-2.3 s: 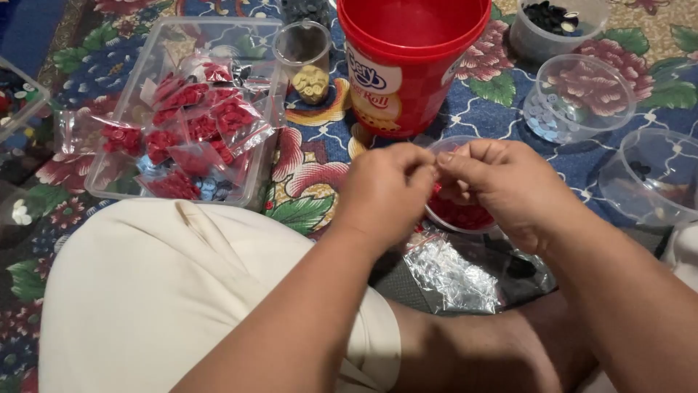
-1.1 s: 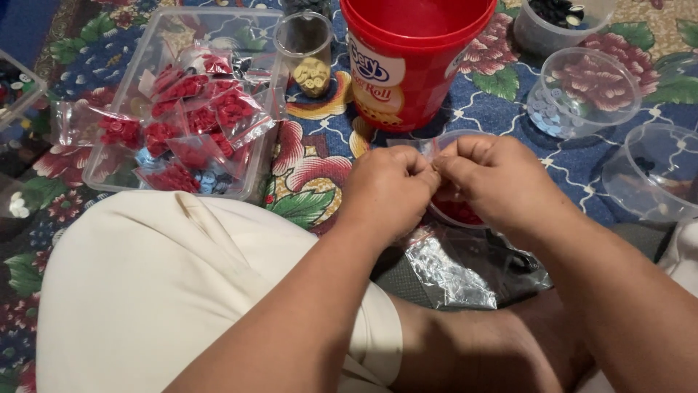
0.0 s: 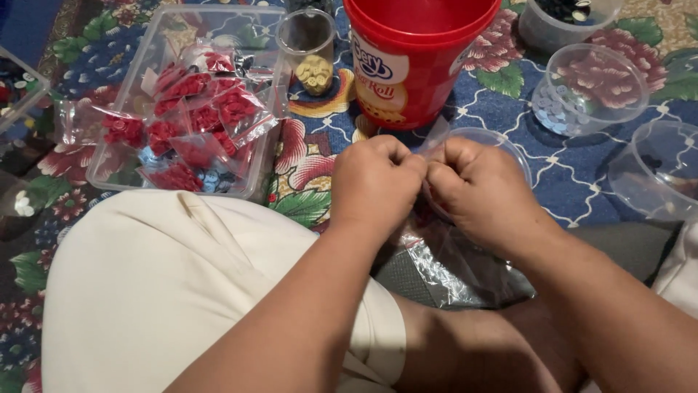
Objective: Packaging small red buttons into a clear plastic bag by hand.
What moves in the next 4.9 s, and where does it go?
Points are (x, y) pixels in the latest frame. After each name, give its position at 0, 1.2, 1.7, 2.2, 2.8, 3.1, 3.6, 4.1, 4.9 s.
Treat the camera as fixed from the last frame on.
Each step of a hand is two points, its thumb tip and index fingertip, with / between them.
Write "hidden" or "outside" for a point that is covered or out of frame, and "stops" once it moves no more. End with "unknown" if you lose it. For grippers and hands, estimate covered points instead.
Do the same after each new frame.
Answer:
small clear zip bag: (432, 146) (456, 192) (429, 167) (434, 174) (436, 184) (435, 175) (420, 156) (429, 156) (423, 159)
left hand: (413, 164)/(407, 175) (462, 222)/(460, 165) (431, 190)/(423, 142) (438, 201)/(425, 155) (440, 196)/(448, 170) (436, 188)/(434, 143) (431, 169)/(414, 99) (432, 180)/(426, 99) (429, 178)/(407, 101)
right hand: (436, 173)/(431, 184) (467, 179)/(469, 177) (453, 216)/(442, 196) (440, 182)/(434, 172) (446, 183)/(441, 176) (450, 156)/(443, 156) (464, 198)/(461, 193) (458, 147)/(448, 139) (464, 174)/(457, 165)

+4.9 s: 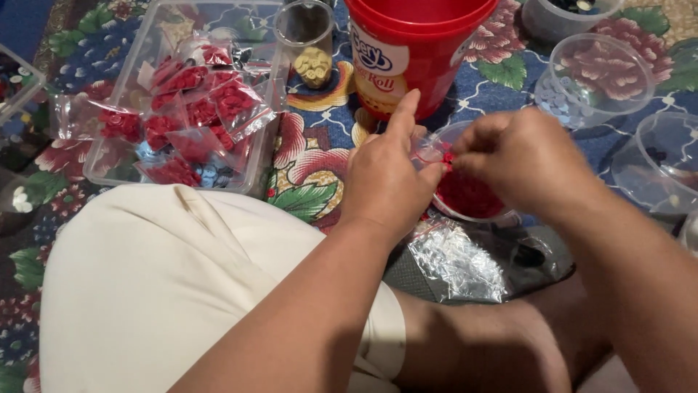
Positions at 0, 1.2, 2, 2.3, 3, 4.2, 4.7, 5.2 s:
small clear zip bag: (426, 152) (430, 154) (440, 160) (424, 150) (439, 162) (428, 156) (427, 157) (427, 145)
left hand: (433, 171)/(410, 92) (430, 177)/(411, 98) (438, 185)/(432, 102) (432, 161)/(403, 88) (440, 184)/(435, 100) (428, 175)/(422, 119) (428, 166)/(429, 155) (425, 157)/(422, 131)
right hand: (467, 166)/(461, 158) (471, 183)/(463, 173) (451, 144)/(445, 138) (474, 214)/(466, 207) (445, 163)/(445, 150) (445, 169)/(435, 141) (443, 153)/(437, 142) (459, 212)/(453, 209)

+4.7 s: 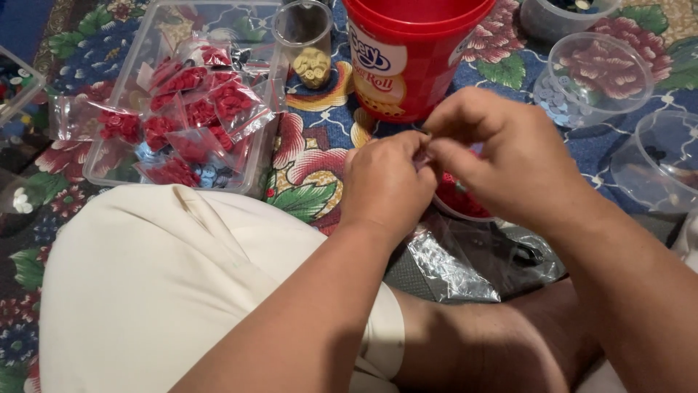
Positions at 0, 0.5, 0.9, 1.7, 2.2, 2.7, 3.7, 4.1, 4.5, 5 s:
small clear zip bag: (423, 155) (423, 143) (432, 146) (422, 148) (431, 145) (434, 144) (427, 149) (429, 149) (425, 137) (432, 141)
left hand: (424, 165)/(425, 153) (421, 156)/(418, 129) (421, 167)/(416, 136) (413, 164)/(411, 138) (423, 164)/(417, 131) (426, 163)/(417, 134) (427, 163)/(420, 136) (422, 161)/(421, 137) (424, 152)/(414, 120) (422, 159)/(413, 126)
right hand: (439, 151)/(433, 140) (456, 211)/(450, 207) (468, 134)/(459, 129) (462, 199)/(456, 199) (465, 130)/(462, 124) (472, 115)/(455, 108) (452, 133)/(451, 126) (452, 130)/(451, 122) (466, 212)/(457, 205) (467, 132)/(460, 124)

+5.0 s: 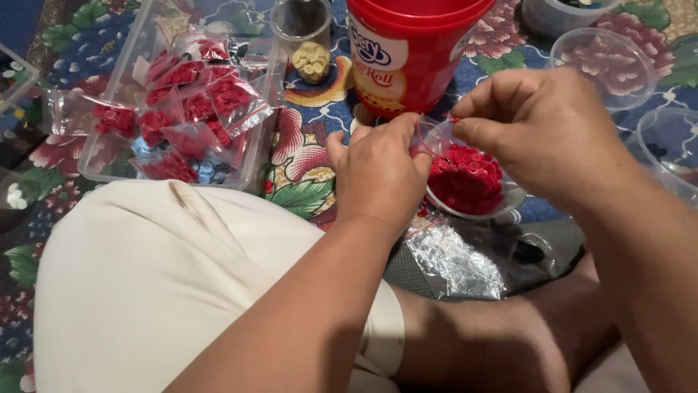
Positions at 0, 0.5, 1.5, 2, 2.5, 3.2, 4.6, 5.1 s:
small clear zip bag: (432, 139) (430, 140) (422, 141) (428, 141) (432, 141) (406, 132) (427, 124) (422, 127)
left hand: (421, 156)/(413, 123) (423, 158)/(416, 123) (416, 157)/(409, 128) (419, 160)/(411, 130) (426, 158)/(412, 129) (401, 144)/(401, 120) (437, 156)/(433, 147) (400, 97)/(425, 98)
right hand: (467, 129)/(460, 121) (464, 127)/(445, 111) (448, 205)/(440, 195) (465, 130)/(461, 128) (461, 117)/(445, 108) (466, 151)/(459, 146) (464, 119)/(458, 73) (455, 114)/(445, 111)

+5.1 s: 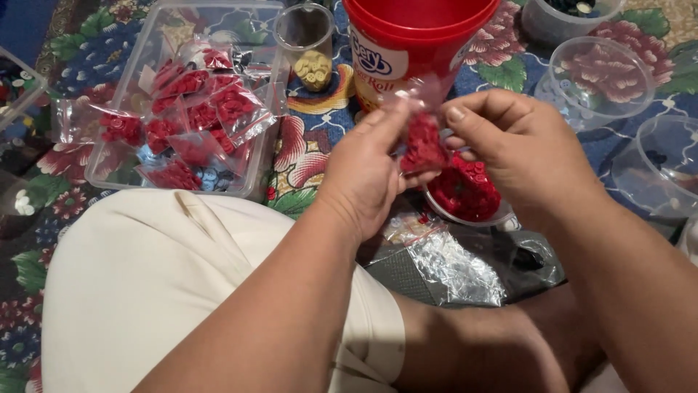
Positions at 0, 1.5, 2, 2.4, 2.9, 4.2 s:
small clear zip bag: (421, 133) (234, 97) stops
small clear zip bag: hidden (433, 234) (394, 176) (379, 142) (425, 140) (433, 157)
left hand: (400, 104)/(424, 105) (414, 227)/(399, 208) (383, 166)/(385, 155) (367, 142)/(371, 142) (421, 162)/(408, 163) (419, 157)/(417, 155)
right hand: (454, 121)/(444, 118) (444, 174)/(441, 161) (444, 180)/(439, 171) (433, 177)/(429, 168) (434, 143)/(432, 157) (441, 171)/(438, 161)

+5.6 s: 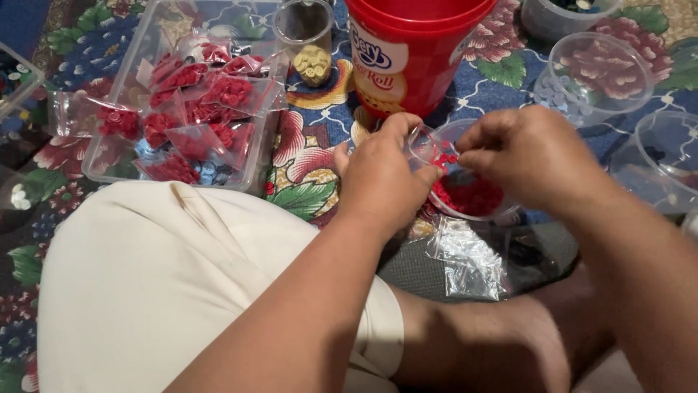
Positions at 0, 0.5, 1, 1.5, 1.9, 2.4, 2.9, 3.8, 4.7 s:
small clear zip bag: (423, 147) (429, 151) (428, 152) (411, 129) (427, 145) (426, 144) (418, 148) (435, 154) (418, 154)
left hand: (431, 172)/(418, 127) (438, 178)/(421, 132) (435, 177)/(423, 136) (428, 146)/(406, 115) (429, 165)/(414, 123) (427, 163)/(410, 122) (427, 164)/(410, 132) (434, 171)/(430, 142) (423, 171)/(408, 137)
right hand: (470, 163)/(466, 154) (457, 148)/(444, 136) (454, 134)/(447, 125) (465, 207)/(449, 201) (460, 138)/(454, 122) (454, 178)/(445, 166) (453, 196)/(446, 191) (449, 155)/(440, 135) (459, 183)/(457, 177)

